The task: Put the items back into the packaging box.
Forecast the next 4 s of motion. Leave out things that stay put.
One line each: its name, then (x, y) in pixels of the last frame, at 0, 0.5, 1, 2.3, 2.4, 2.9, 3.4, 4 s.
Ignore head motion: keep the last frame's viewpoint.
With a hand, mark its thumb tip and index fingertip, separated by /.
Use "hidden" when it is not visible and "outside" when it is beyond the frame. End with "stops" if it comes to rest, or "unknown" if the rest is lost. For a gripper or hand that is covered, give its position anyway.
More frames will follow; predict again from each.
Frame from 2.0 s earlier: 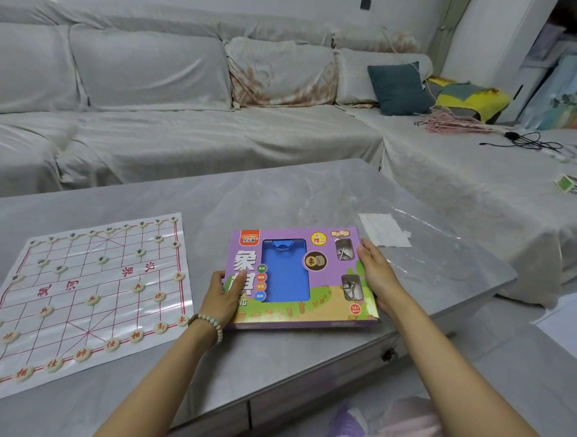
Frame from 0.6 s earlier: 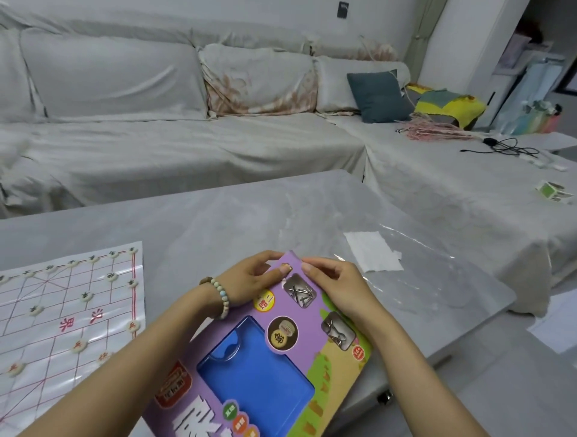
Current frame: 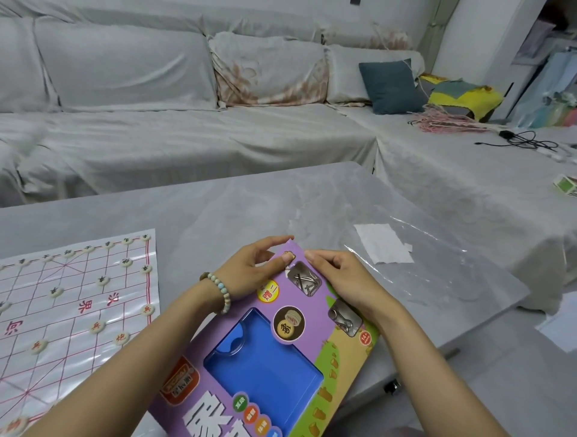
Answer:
purple chess packaging box: (269, 351) (265, 350) (287, 296) (302, 186) (306, 186) stops
clear plastic wrap: (417, 257) (417, 257) (417, 257) (417, 257) (417, 257) (384, 278) (315, 284) (301, 290)
left hand: (293, 255)/(295, 238) (253, 246)/(253, 234) (248, 245)/(236, 229) (301, 205)/(286, 186) (303, 206)/(288, 186) (323, 232)/(321, 223) (304, 275)/(282, 260) (298, 254)/(300, 277)
right hand: (307, 251)/(292, 257) (338, 262)/(327, 280) (356, 261)/(352, 268) (334, 201)/(330, 194) (336, 201)/(333, 195) (366, 255)/(357, 248) (355, 278)/(338, 275) (332, 274)/(329, 245)

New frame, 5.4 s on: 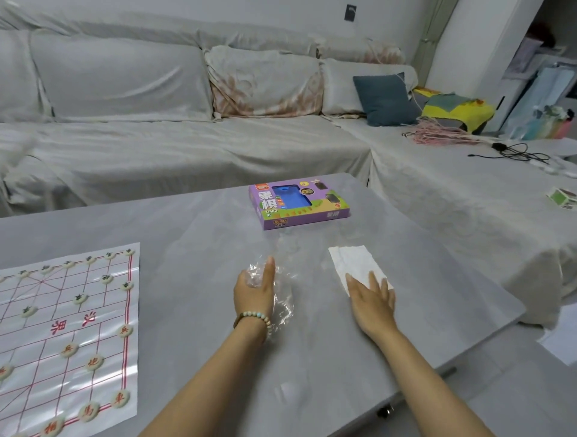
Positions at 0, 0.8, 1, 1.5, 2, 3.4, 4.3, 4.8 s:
clear plastic wrap: (270, 292) (263, 299) (264, 298) (222, 331) hidden hidden outside hidden
white paper tissue: (358, 268) (331, 264) (341, 274) (231, 293) outside hidden hidden hidden
left hand: (270, 258)/(267, 275) (263, 264)/(253, 281) (263, 263)/(254, 281) (202, 266)/(228, 276) outside unknown
right hand: (350, 279)/(347, 273) (337, 276)/(350, 276) (343, 265)/(346, 275) (217, 287)/(223, 288) unknown

